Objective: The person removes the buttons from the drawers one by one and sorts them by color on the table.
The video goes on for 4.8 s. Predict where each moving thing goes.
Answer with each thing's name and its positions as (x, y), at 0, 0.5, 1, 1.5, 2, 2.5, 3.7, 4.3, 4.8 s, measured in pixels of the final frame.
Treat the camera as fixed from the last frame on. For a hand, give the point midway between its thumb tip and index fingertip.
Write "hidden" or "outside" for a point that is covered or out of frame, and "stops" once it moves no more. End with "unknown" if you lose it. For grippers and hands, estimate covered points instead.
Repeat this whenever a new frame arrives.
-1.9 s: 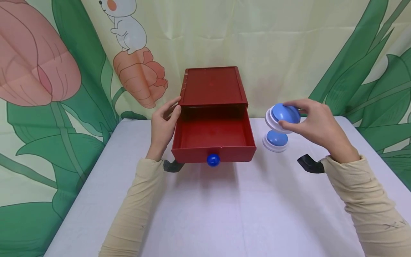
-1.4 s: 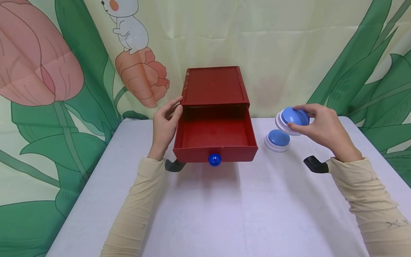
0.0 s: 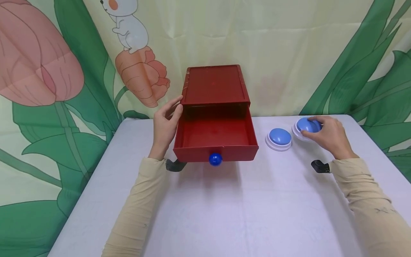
blue push button with white base: (307, 128) (306, 135) (304, 138) (308, 141) stops
right hand: (308, 126) (308, 132) (305, 135) (305, 130) (301, 125) (291, 121) (266, 130) (254, 141) (241, 152)

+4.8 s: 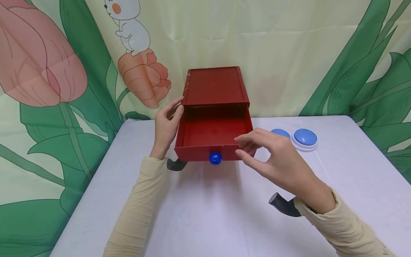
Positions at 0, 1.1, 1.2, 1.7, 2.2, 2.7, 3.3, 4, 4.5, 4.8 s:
red drawer with blue knob: (216, 141) (216, 141) (216, 141) (216, 141) (216, 140) (216, 138) (215, 134) (214, 128) (214, 124) (214, 122)
right hand: (240, 150) (222, 163) (221, 163) (216, 162) (217, 160) (217, 156) (216, 150) (215, 142) (215, 136) (215, 133)

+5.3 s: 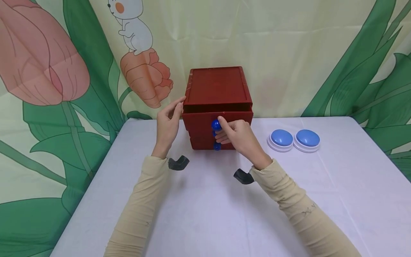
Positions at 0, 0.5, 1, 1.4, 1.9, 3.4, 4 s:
right hand: (218, 127) (218, 123) (218, 119) (218, 119) (225, 124) (218, 136) (217, 140)

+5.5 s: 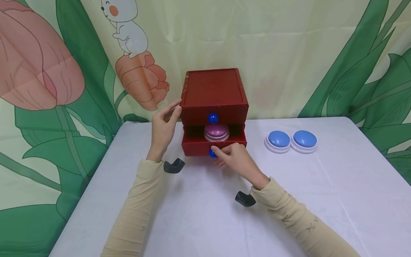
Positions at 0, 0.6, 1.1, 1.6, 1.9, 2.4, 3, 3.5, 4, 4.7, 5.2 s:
red drawer with blue knob: (213, 144) (214, 148) (214, 151) (215, 154) stops
pink push button with white base: (216, 132) (216, 132) (216, 132) (216, 132) (216, 132) (216, 132) (216, 132) (216, 132) (216, 132) (216, 132) (214, 141)
right hand: (214, 156) (213, 159) (214, 163) (215, 169) (215, 171) (216, 171) (221, 166) (223, 158) (224, 145) (218, 141) (217, 140)

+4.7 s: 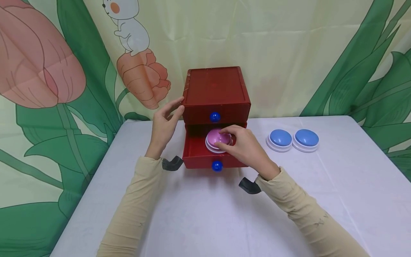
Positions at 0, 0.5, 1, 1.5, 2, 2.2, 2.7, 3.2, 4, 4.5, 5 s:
pink push button with white base: (218, 141) (218, 140) (217, 140) (219, 141) (219, 140) (221, 140) (228, 137) (233, 137) (253, 133) (261, 136) (268, 136)
right hand: (220, 140) (219, 139) (217, 139) (219, 140) (220, 139) (221, 139) (227, 136) (235, 135) (256, 131) (264, 133) (270, 134)

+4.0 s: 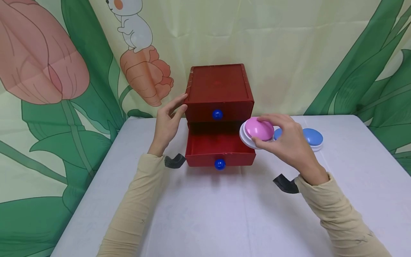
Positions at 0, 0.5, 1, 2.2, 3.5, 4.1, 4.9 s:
pink push button with white base: (256, 132) (264, 134) (271, 135) (288, 148) (290, 160) stops
right hand: (259, 130) (267, 132) (273, 133) (290, 146) (291, 157) (292, 157) (286, 145)

